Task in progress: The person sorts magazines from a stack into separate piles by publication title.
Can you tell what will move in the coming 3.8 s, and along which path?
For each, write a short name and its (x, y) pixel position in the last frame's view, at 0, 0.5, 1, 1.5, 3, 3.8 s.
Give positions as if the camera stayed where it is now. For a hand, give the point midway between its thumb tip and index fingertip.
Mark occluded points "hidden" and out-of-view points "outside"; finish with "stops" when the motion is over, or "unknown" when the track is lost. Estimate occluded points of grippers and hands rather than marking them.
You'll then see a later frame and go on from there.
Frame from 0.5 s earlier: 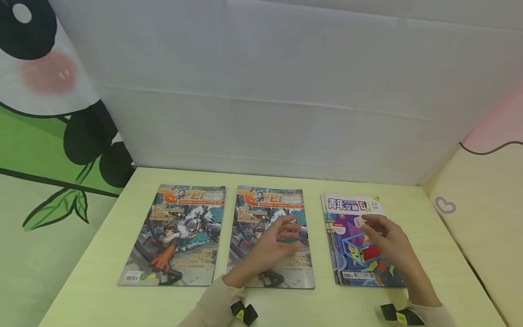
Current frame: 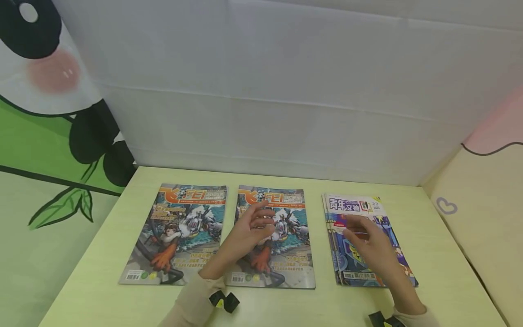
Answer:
left hand: (265, 213) (243, 201) (231, 199) (229, 209) (231, 224) (232, 224)
right hand: (334, 224) (320, 228) (308, 233) (303, 241) (304, 245) (305, 241)

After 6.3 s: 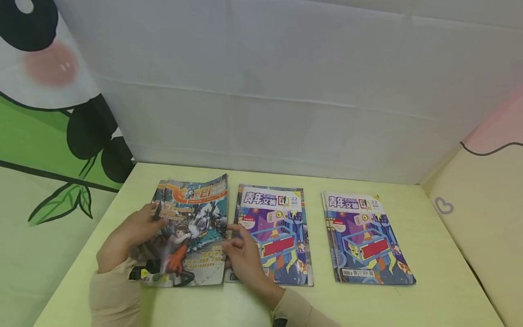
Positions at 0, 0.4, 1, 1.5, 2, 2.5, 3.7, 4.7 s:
left hand: (154, 210) (153, 209) (152, 212) (153, 211) (154, 211) (154, 209) (207, 198) (233, 208)
right hand: (217, 233) (218, 234) (215, 236) (213, 236) (212, 236) (214, 236) (251, 220) (293, 221)

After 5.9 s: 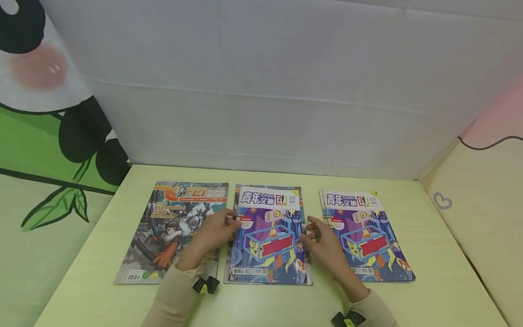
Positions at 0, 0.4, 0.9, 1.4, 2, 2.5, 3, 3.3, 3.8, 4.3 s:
purple illustrated magazine: (269, 233) (275, 234) (279, 238) (279, 237) (281, 236) (286, 231) (308, 227) (325, 231) (350, 240) (369, 236)
left hand: (231, 218) (237, 220) (241, 224) (242, 226) (240, 227) (244, 225) (265, 222) (281, 225) (305, 237) (325, 235)
right hand: (298, 226) (300, 228) (301, 229) (299, 229) (302, 226) (309, 221) (335, 219) (350, 224) (373, 229) (393, 227)

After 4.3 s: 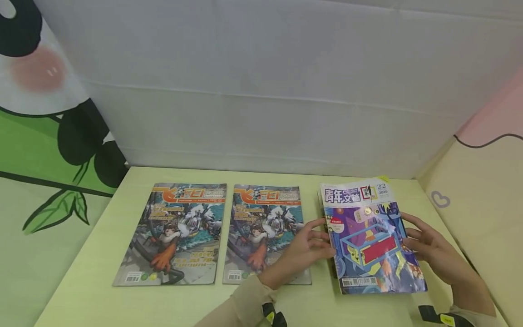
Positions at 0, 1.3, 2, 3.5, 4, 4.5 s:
left hand: (323, 234) (326, 231) (324, 232) (245, 198) (230, 197) (225, 201)
right hand: (391, 226) (384, 221) (385, 227) (331, 215) (298, 220) (298, 221)

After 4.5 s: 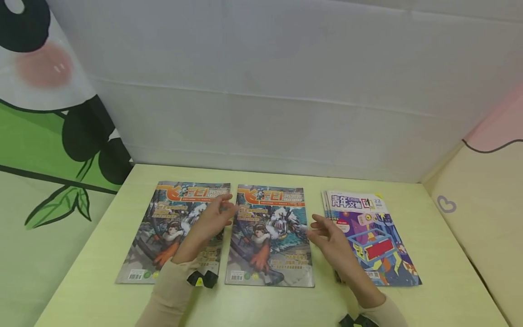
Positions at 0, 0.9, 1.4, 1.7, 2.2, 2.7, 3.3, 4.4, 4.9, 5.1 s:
orange-titled FEI comic magazine: (270, 233) (270, 233) (270, 233) (271, 233) (272, 234) (275, 234) (277, 235) (255, 225) (226, 223) (216, 223)
left hand: (229, 201) (229, 208) (230, 208) (230, 209) (232, 209) (232, 214) (234, 224) (215, 209) (188, 204) (179, 206)
right hand: (301, 223) (302, 228) (302, 227) (300, 227) (300, 226) (305, 225) (303, 228) (282, 220) (253, 219) (243, 219)

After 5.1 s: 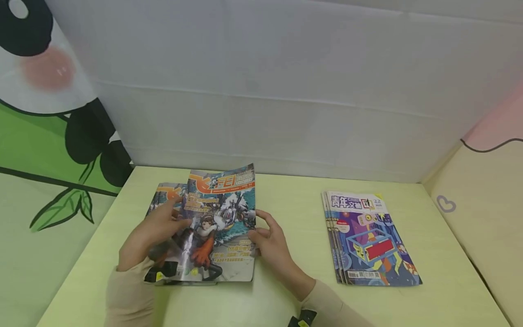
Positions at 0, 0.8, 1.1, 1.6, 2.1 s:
orange-titled FEI comic magazine: (217, 224) (194, 228) (192, 230) stops
left hand: (180, 207) (155, 208) (154, 210) (151, 211) unknown
right hand: (245, 220) (217, 222) (214, 227) stops

